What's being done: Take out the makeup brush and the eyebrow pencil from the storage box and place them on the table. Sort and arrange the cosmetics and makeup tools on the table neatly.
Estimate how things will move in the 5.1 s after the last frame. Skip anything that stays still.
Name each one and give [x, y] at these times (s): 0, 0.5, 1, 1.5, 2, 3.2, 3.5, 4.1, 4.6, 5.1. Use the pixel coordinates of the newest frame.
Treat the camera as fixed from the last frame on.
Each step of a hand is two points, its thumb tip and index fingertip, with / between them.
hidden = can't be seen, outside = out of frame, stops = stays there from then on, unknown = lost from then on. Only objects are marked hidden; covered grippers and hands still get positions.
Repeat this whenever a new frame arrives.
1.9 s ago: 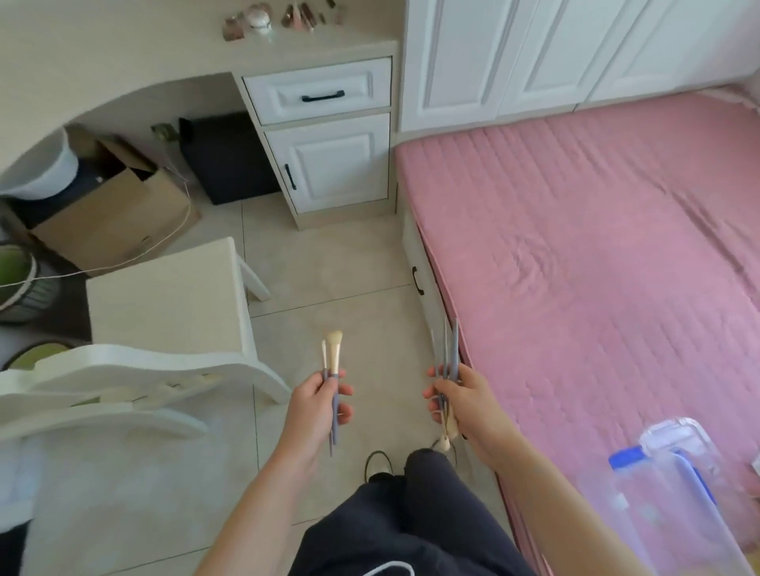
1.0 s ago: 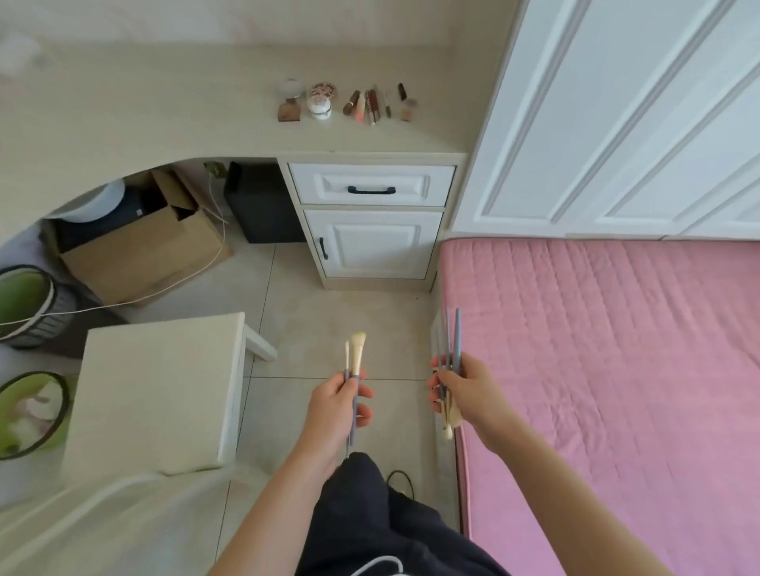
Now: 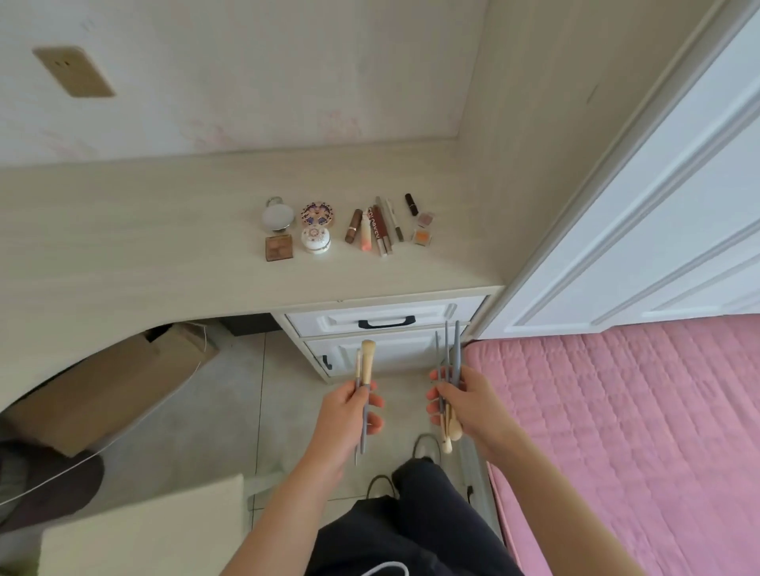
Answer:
pair of grey-handled makeup brushes: [363, 392] [406, 269] [440, 234] [450, 227] [450, 222] stops
bunch of three grey-handled makeup brushes: [450, 386] [466, 271] [476, 224] [473, 220] [472, 217] [467, 222] stops
left hand: [365, 387]/[378, 386] [407, 263]/[416, 265] [442, 225]/[446, 229] [453, 219]/[453, 225] [442, 225]/[447, 225] [389, 215]/[390, 207] [347, 230]/[346, 217] [254, 217]/[258, 215] [276, 223]/[268, 221] [269, 208]/[267, 199]
right hand: [442, 386]/[432, 381] [463, 276]/[452, 271] [472, 227]/[461, 224] [469, 225]/[464, 225] [470, 219]/[471, 224] [444, 214]/[443, 206] [400, 211]/[394, 203] [301, 214]/[306, 208] [286, 211]/[302, 205] [294, 218]/[295, 222]

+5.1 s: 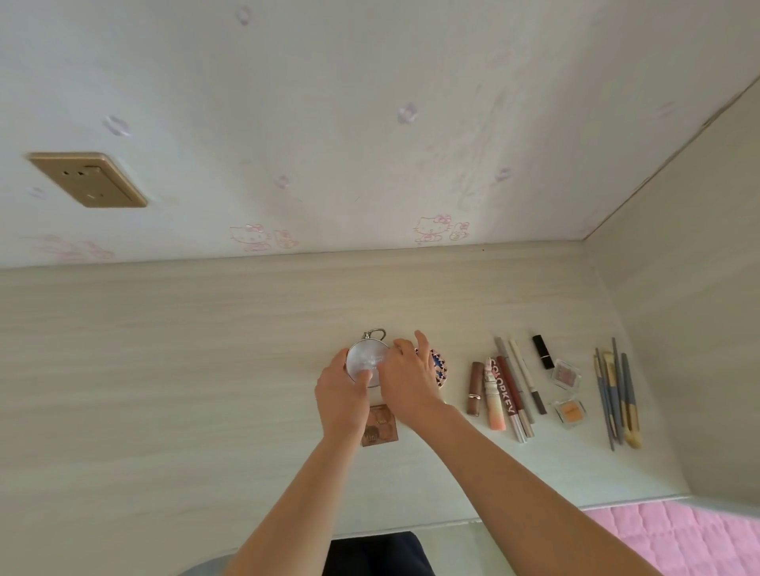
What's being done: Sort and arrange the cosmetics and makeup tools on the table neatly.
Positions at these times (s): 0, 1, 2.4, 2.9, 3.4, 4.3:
round silver compact with ring: [368, 360] [249, 379] [188, 428] [138, 523] [148, 494] [149, 485]
left hand: [365, 371]/[361, 353] [233, 381]/[233, 371] [187, 463]/[185, 409] [144, 553]/[137, 499] [155, 526]/[144, 479] [159, 513]/[144, 461]
right hand: [393, 375]/[388, 369] [273, 372]/[271, 355] [199, 446]/[195, 408] [146, 545]/[133, 502] [148, 526]/[134, 464] [148, 512]/[131, 466]

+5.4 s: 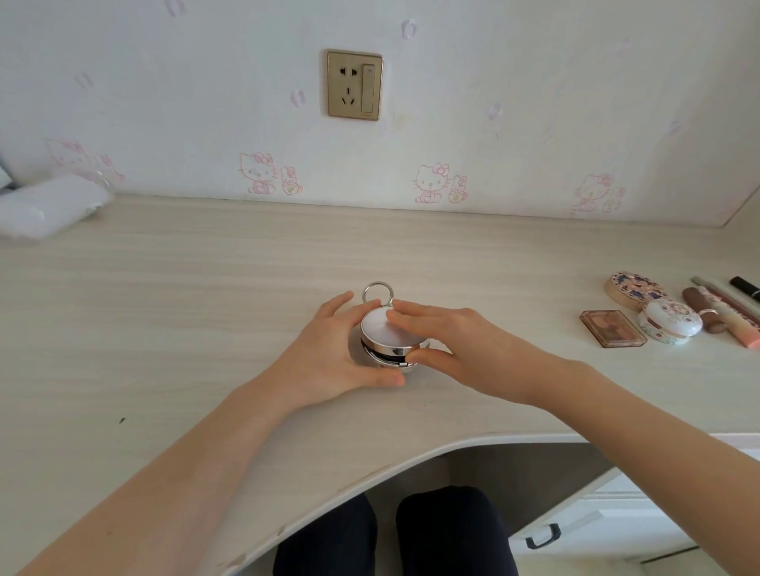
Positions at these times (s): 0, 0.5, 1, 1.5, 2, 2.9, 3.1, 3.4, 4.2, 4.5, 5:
round silver compact with ring: [393, 336] [395, 347] [395, 346] [395, 346] [395, 343] [390, 331] [378, 309] [363, 265] [348, 232] stops
left hand: [408, 384]/[392, 301] [408, 392]/[384, 302] [397, 374]/[374, 298] [399, 374]/[368, 284] [398, 372]/[363, 281] [391, 362]/[385, 315] [379, 334]/[376, 294] [360, 283]/[360, 257] [346, 246]/[339, 222] [343, 255]/[340, 227] [469, 291]/[476, 272]
right hand: [409, 348]/[381, 317] [407, 360]/[385, 321] [405, 355]/[384, 321] [404, 324]/[384, 308] [404, 315]/[384, 304] [400, 355]/[410, 320] [389, 327]/[398, 300] [371, 277]/[377, 256] [357, 241]/[363, 226] [391, 248]/[397, 229] [540, 291]/[538, 270]

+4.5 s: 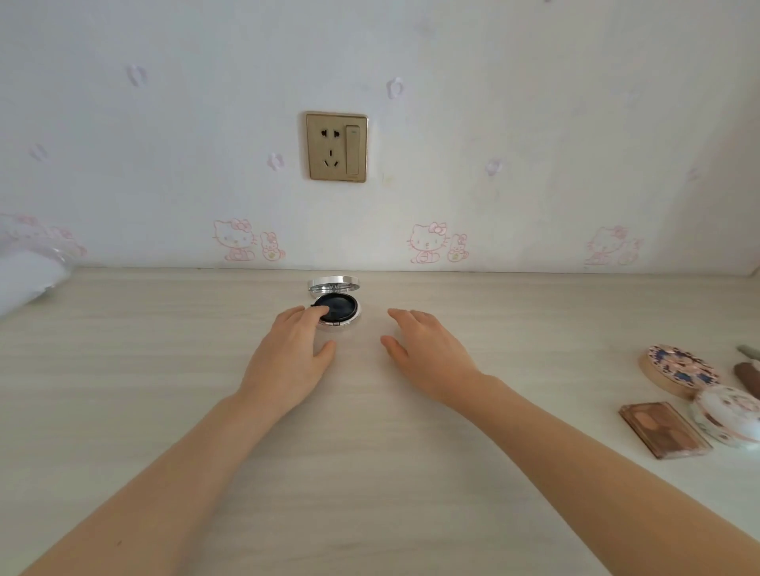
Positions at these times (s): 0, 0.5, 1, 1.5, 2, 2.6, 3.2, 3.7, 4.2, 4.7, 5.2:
rose-gold compact with blue patterned lid: [679, 369] [679, 369] [679, 369] [674, 365] [671, 354] [664, 331] [534, 393] [469, 428] [463, 432] [460, 433] [446, 426]
left hand: [329, 339]/[326, 304] [483, 388]/[490, 361] [622, 372]/[618, 355] [664, 355]/[617, 371] [658, 361]/[638, 336] [641, 338]/[639, 300] [517, 403]/[505, 362] [438, 411]/[457, 418] [437, 413]/[447, 391] [434, 421]/[442, 391] [426, 410]/[434, 383]
right hand: [386, 329]/[392, 303] [574, 392]/[566, 358] [710, 362]/[707, 353] [707, 355]/[738, 389] [706, 347]/[704, 342] [696, 323]/[694, 307] [572, 406]/[552, 344] [461, 466]/[462, 382] [449, 473]/[449, 385] [450, 477]/[438, 385] [438, 470]/[420, 372]

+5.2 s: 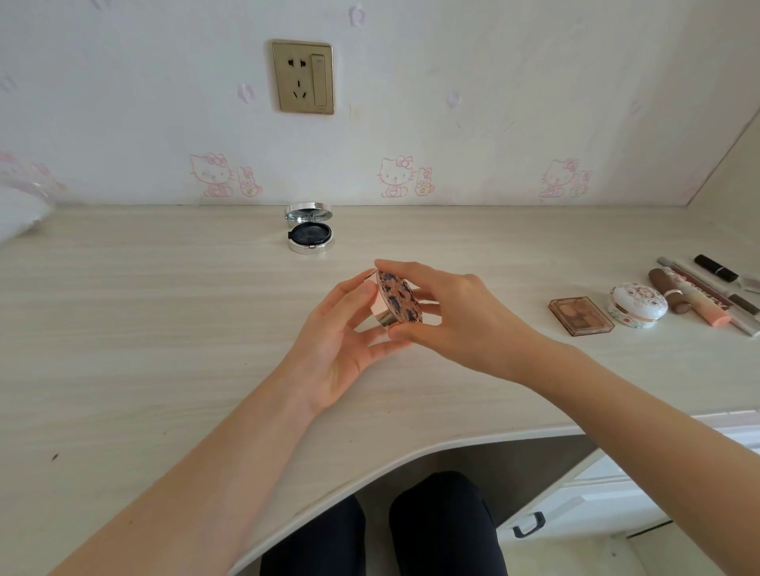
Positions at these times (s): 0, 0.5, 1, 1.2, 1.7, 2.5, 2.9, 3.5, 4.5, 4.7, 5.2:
rose-gold compact with blue patterned lid: [395, 299] [395, 301] [407, 315] [414, 324] [416, 325] [413, 322] [415, 322] [395, 277] [370, 236] stops
left hand: [379, 287]/[390, 275] [379, 287]/[401, 283] [388, 319]/[389, 300] [413, 337]/[411, 310] [416, 348]/[402, 305] [409, 341]/[398, 302] [418, 341]/[405, 303] [393, 292]/[377, 278] [358, 263]/[345, 259] [360, 265]/[346, 257] [426, 264]/[416, 257]
right hand: [388, 329]/[374, 258] [411, 300]/[379, 258] [424, 285]/[418, 287] [434, 303]/[417, 296] [424, 281]/[398, 283] [430, 286]/[422, 247] [417, 337]/[442, 279] [398, 290]/[403, 273] [376, 246]/[378, 237] [376, 248]/[379, 236] [482, 265]/[483, 239]

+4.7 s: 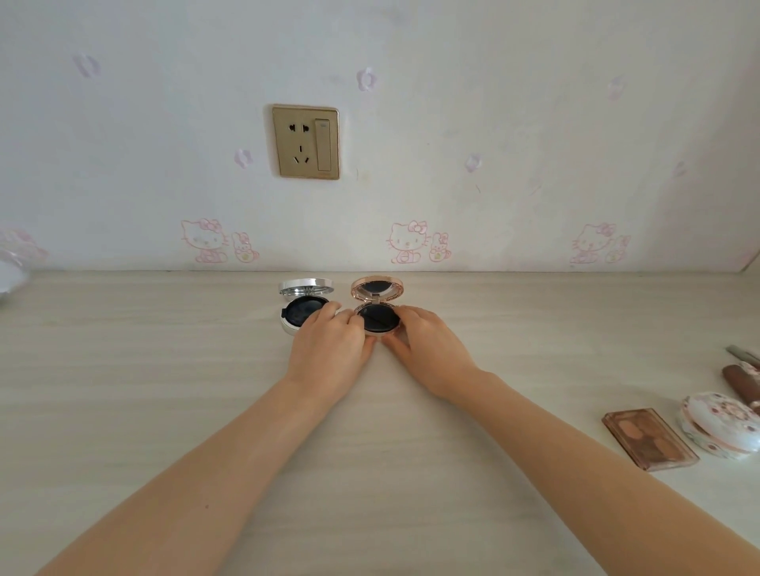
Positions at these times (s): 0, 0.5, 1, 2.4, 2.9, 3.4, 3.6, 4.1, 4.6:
round white floral powder case: [720, 424] [720, 424] [721, 424] [730, 425] [646, 422] [502, 431] [477, 434] [461, 430] [452, 432]
left hand: [365, 348]/[349, 340] [445, 363]/[432, 349] [652, 403]/[639, 379] [729, 426]/[718, 406] [670, 493]/[651, 391] [521, 477]/[494, 413] [494, 481]/[469, 414] [487, 489]/[462, 409] [471, 486]/[447, 410]
right hand: [384, 331]/[388, 315] [515, 366]/[515, 329] [756, 421]/[742, 393] outside [689, 411]/[656, 390] [539, 410]/[506, 413] [480, 432]/[465, 409] [443, 461]/[456, 432] [449, 452]/[468, 450]

